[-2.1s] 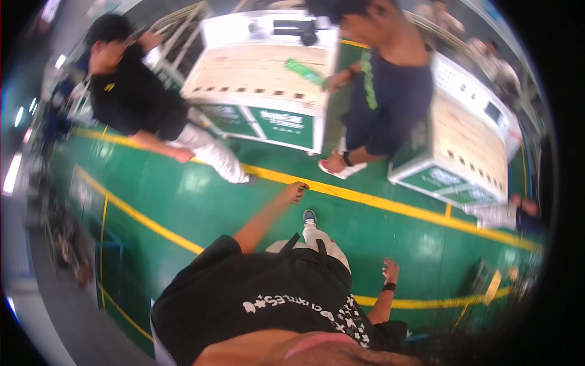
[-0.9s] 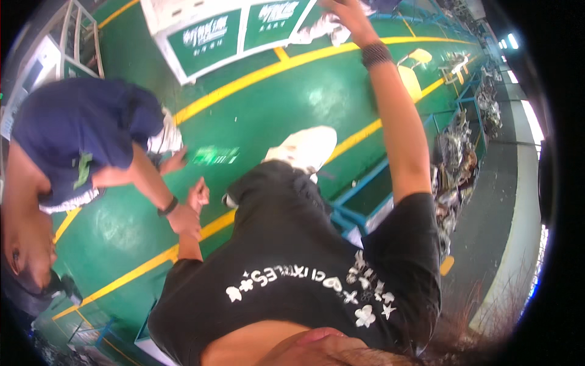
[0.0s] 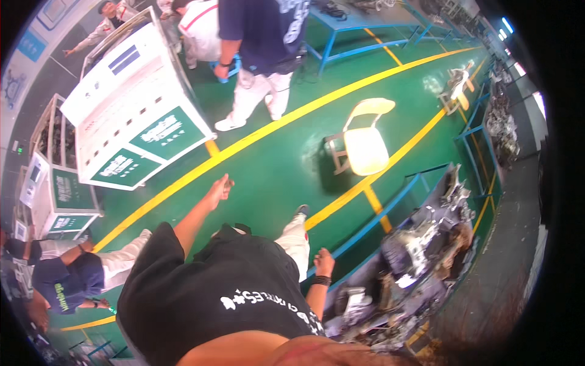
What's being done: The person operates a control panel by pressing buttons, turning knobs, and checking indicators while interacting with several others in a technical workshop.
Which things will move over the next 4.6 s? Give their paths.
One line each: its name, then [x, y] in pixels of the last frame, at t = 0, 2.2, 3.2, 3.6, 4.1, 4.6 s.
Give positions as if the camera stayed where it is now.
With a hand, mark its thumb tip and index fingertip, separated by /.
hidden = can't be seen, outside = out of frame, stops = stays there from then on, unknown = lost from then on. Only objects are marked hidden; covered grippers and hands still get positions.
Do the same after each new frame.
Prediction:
left hand: [226, 169]/[230, 177] [257, 138]/[258, 139] [352, 38]/[356, 43] [410, 37]/[408, 41] [426, 35]/[426, 38] [416, 23]/[417, 26]
right hand: [324, 246]/[321, 246] [367, 110]/[369, 113] [413, 32]/[412, 35] [442, 103]/[443, 105] [446, 74]/[445, 75] [443, 62]/[442, 62]

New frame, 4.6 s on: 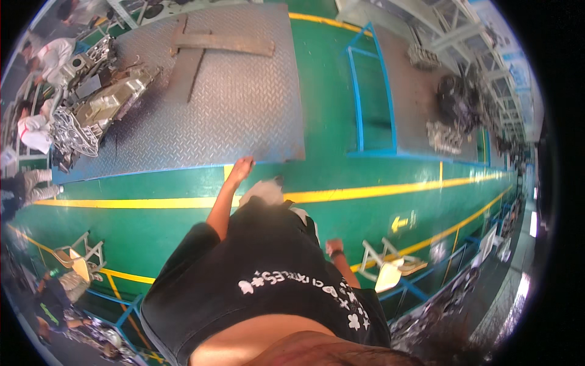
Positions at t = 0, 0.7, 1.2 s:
left hand: [233, 159]/[234, 167] [241, 167]/[242, 163] [280, 197]/[277, 192]
right hand: [311, 235]/[310, 233] [325, 107]/[324, 107] [283, 110]/[282, 110]

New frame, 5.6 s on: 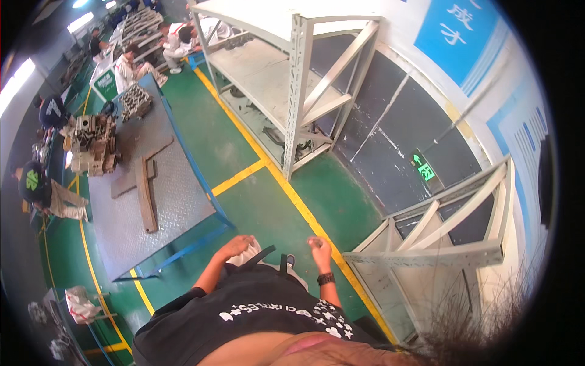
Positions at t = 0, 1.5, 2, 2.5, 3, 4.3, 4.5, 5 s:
left hand: [253, 233]/[252, 241] [205, 90]/[208, 98] [174, 75]/[178, 79] [149, 76]/[153, 77] [157, 52]/[160, 55] [135, 57]/[137, 57] [132, 60]/[133, 59] [113, 75]/[113, 77]
right hand: [311, 240]/[310, 237] [266, 16]/[267, 14] [182, 63]/[182, 65] [175, 64]/[176, 66] [165, 23]/[165, 23] [135, 51]/[135, 52] [128, 51]/[127, 53] [111, 68]/[111, 69]

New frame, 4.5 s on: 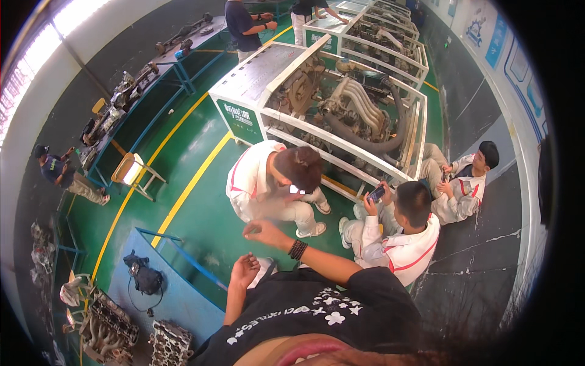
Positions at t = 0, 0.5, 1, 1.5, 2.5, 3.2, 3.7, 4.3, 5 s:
left hand: [248, 254]/[251, 254] [189, 235]/[191, 230] [153, 197]/[160, 196] [160, 151]/[163, 157] [174, 93]/[176, 95] [203, 64]/[205, 66] [225, 54]/[226, 56] [251, 36]/[252, 39] [291, 25]/[290, 26]
right hand: [248, 234]/[246, 232] [193, 213]/[192, 212] [189, 187]/[190, 186] [188, 141]/[188, 143] [216, 103]/[217, 104] [237, 98]/[241, 97] [241, 103]/[239, 107] [256, 79]/[254, 80] [288, 46]/[287, 46]

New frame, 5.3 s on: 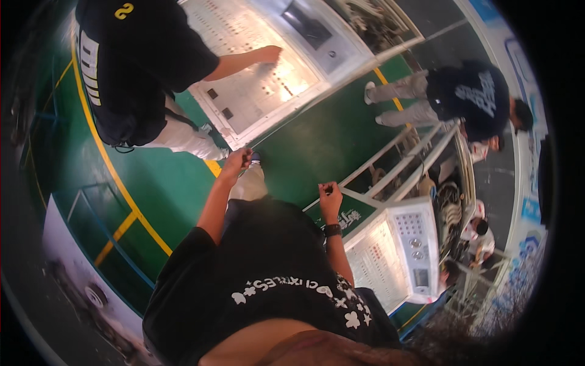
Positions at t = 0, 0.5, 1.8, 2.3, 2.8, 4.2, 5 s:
left hand: [245, 148]/[250, 153] [205, 125]/[205, 129] [210, 124]/[199, 126] [200, 125]/[198, 130] [199, 123]/[198, 128] [201, 126]/[197, 130] [203, 122]/[201, 126]
right hand: [323, 183]/[327, 187] [294, 79]/[295, 77] [286, 64]/[286, 63] [284, 62]/[285, 61] [253, 50]/[253, 49] [253, 60]/[251, 58] [255, 58]/[252, 57]

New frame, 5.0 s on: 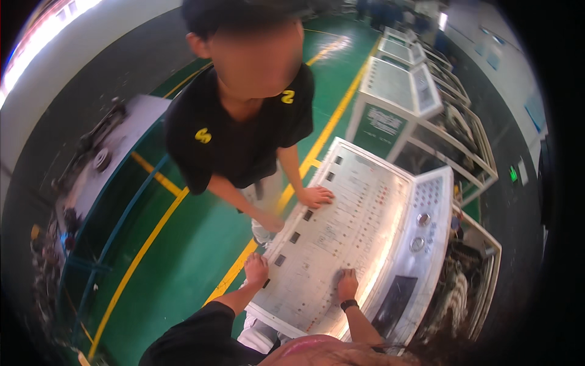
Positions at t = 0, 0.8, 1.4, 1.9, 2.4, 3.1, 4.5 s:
left hand: [261, 255]/[257, 255] [262, 255]/[258, 255] [258, 254]/[254, 254] [258, 257]/[254, 259] [260, 244]/[259, 248] [271, 220]/[266, 224] [272, 222]/[267, 225]
right hand: [345, 272]/[345, 270] [347, 269]/[348, 269] [344, 271]/[345, 271] [344, 270]/[343, 276] [326, 290]/[326, 288] [338, 289]/[340, 289] [335, 284]/[335, 285]

